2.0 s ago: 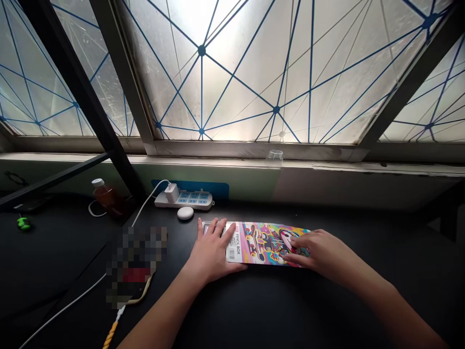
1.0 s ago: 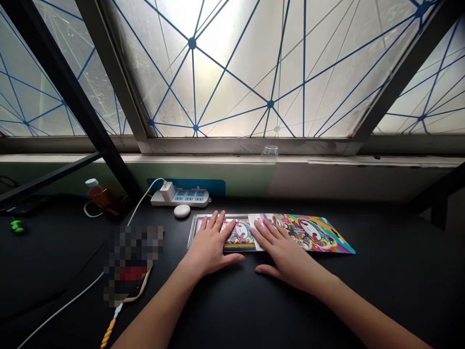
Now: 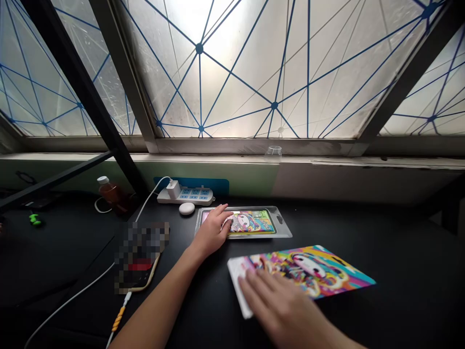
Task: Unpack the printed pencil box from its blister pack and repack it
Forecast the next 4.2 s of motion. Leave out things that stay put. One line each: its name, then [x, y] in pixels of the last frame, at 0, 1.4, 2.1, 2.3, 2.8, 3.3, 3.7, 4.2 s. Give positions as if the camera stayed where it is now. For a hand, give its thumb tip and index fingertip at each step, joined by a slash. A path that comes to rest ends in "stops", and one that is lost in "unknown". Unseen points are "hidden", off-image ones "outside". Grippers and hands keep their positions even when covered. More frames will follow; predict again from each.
colorful printed backing card: [299, 274] [260, 294] stops
green printed pencil box: [239, 221] [242, 230] [253, 260] [252, 266] [250, 263] [255, 261] [252, 259] [252, 269]
left hand: [229, 220]/[233, 215] [238, 240]/[236, 229] [213, 267]/[221, 251] [209, 288]/[218, 261] [218, 280]/[216, 237] [220, 271]/[204, 227] [217, 257]/[211, 238] [221, 258]/[215, 245]
right hand: [260, 293]/[240, 275] [254, 243]/[255, 221] [287, 273]/[275, 263] [288, 292]/[276, 284] [246, 280]/[249, 260] [275, 221]/[271, 214] [268, 259]/[260, 236] [255, 258]/[254, 246]

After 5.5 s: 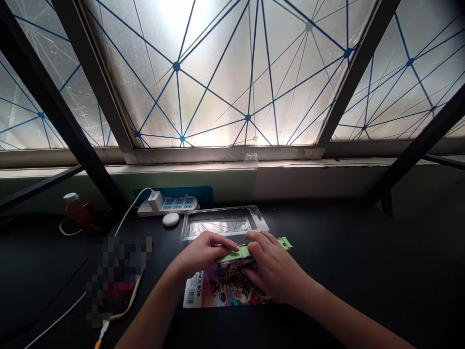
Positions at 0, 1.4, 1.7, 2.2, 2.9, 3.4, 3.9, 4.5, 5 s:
colorful printed backing card: [236, 282] [236, 282] [236, 282] [236, 282] [236, 282] [236, 282] [236, 282] [221, 257] [230, 264]
clear plastic blister tray: [224, 223] [224, 223] [224, 223] [224, 223] [224, 223] [224, 223] [224, 223] [216, 223] [215, 220]
green printed pencil box: [241, 260] [246, 275] [251, 277] [242, 272] [244, 265] [226, 221] [227, 224] [225, 229] [223, 226]
left hand: [233, 251]/[240, 251] [234, 289]/[237, 251] outside/[244, 262] [221, 327]/[231, 251] [227, 287]/[250, 250] [214, 230]/[217, 212] [221, 223]/[214, 211] [215, 224]/[215, 213] [222, 225]/[221, 216]
right hand: [249, 265]/[248, 255] [270, 293]/[270, 284] [293, 311]/[272, 251] [281, 263]/[271, 241] [276, 278]/[262, 241] [242, 229]/[234, 209] [240, 234]/[232, 214] [221, 279]/[222, 255] [221, 281]/[228, 255]

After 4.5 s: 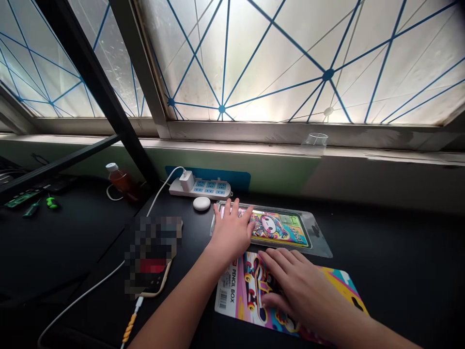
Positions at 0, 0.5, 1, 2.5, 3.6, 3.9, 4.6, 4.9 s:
colorful printed backing card: [285, 295] [291, 299] [315, 311] [432, 286] [374, 279] [312, 269] [297, 273] [318, 281]
clear plastic blister tray: [267, 230] [265, 225] [266, 228] [273, 250] [282, 262] [230, 252] [258, 251] [273, 251]
green printed pencil box: [262, 227] [260, 223] [258, 225] [251, 241] [258, 245] hidden hidden hidden
left hand: [254, 221]/[252, 207] [262, 225]/[260, 212] [259, 226]/[259, 215] [268, 243]/[272, 228] [225, 215]/[217, 202] [228, 217]/[218, 206] [231, 219]/[230, 217] [230, 214]/[230, 211]
right hand: [261, 293]/[261, 262] [257, 290]/[268, 262] [277, 304]/[281, 268] [333, 239]/[335, 245] [289, 227]/[296, 229] [250, 226]/[256, 222] [326, 246]/[324, 244] [330, 243]/[332, 238]

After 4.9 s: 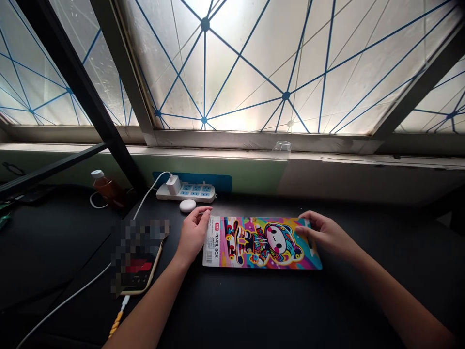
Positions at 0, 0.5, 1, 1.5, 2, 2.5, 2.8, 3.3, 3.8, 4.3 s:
colorful printed backing card: [261, 241] [260, 236] [262, 275] [259, 276] [257, 221] [263, 242] [261, 241] [258, 243] [310, 245] [306, 246]
clear plastic blister tray: [239, 230] [256, 224] [259, 258] [257, 254] [255, 236] hidden hidden hidden [244, 244] [241, 241]
green printed pencil box: hidden [253, 226] [256, 257] [257, 253] [257, 237] hidden hidden hidden [246, 240] [246, 240]
left hand: [212, 211]/[213, 209] [204, 212]/[213, 211] [211, 273]/[227, 232] [228, 269]/[232, 228] [224, 236]/[218, 211] [230, 252]/[232, 243] [238, 265]/[237, 222] [235, 269]/[236, 224] [236, 272]/[233, 224] [260, 253]/[250, 223]
right hand: [294, 230]/[297, 227] [302, 238]/[317, 241] [340, 298]/[298, 252] [294, 277]/[280, 239] [286, 248]/[289, 235] [288, 260]/[266, 244] [269, 271]/[252, 244] [233, 284]/[219, 250] [277, 255]/[271, 247] [265, 261]/[253, 237]

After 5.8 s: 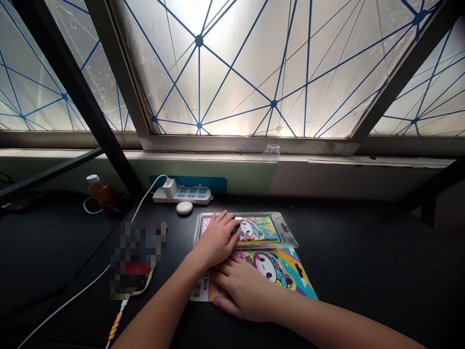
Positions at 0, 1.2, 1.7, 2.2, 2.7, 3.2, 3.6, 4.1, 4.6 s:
colorful printed backing card: [253, 272] [244, 247] stops
clear plastic blister tray: [245, 231] [238, 228] [237, 244] [248, 222] stops
green printed pencil box: [241, 229] [239, 230] [237, 228] [248, 232] [256, 272] [250, 269] [249, 272] [251, 269] [264, 276]
left hand: [238, 233]/[243, 225] [234, 232]/[238, 222] [230, 231]/[226, 213] [230, 234]/[230, 222] [221, 290]/[221, 263] [217, 291]/[210, 245] [217, 290]/[198, 239] [215, 279]/[205, 245] [223, 294]/[216, 264]
right hand: [214, 304]/[205, 276] [244, 231]/[244, 230] [251, 241]/[253, 219] [267, 237]/[263, 223] [286, 289]/[278, 282] [255, 302]/[251, 266] [274, 239]/[273, 239] [288, 279]/[278, 255] [295, 261]/[287, 250]

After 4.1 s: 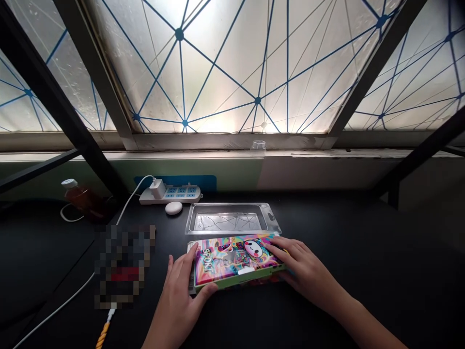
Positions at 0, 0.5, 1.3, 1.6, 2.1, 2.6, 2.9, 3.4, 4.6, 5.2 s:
colorful printed backing card: [247, 282] [247, 282] [247, 282] [247, 282] [247, 282] [247, 282] [247, 282] [247, 282] [244, 264] [272, 280]
clear plastic blister tray: [232, 219] [232, 219] [232, 219] [232, 219] [232, 219] [232, 219] [232, 219] [232, 219] [232, 223] [222, 223]
green printed pencil box: [238, 262] [247, 268] [247, 264] [249, 265] [244, 263] [247, 261] [243, 226] [231, 219] [221, 217] [217, 223]
left hand: [207, 276]/[195, 244] [215, 289]/[207, 261] [214, 291]/[202, 240] [217, 288]/[201, 239] [208, 284]/[200, 242] [207, 281]/[199, 242] [208, 241]/[202, 214] [199, 227]/[197, 212] [227, 216]/[222, 204] [223, 221]/[219, 208]
right hand: [276, 268]/[265, 246] [282, 250]/[274, 240] [243, 250]/[237, 249] [250, 249]/[243, 246] [288, 284]/[277, 269] [283, 274]/[285, 240] [282, 239]/[282, 211] [260, 229]/[257, 210] [248, 278]/[243, 244] [262, 242]/[275, 245]

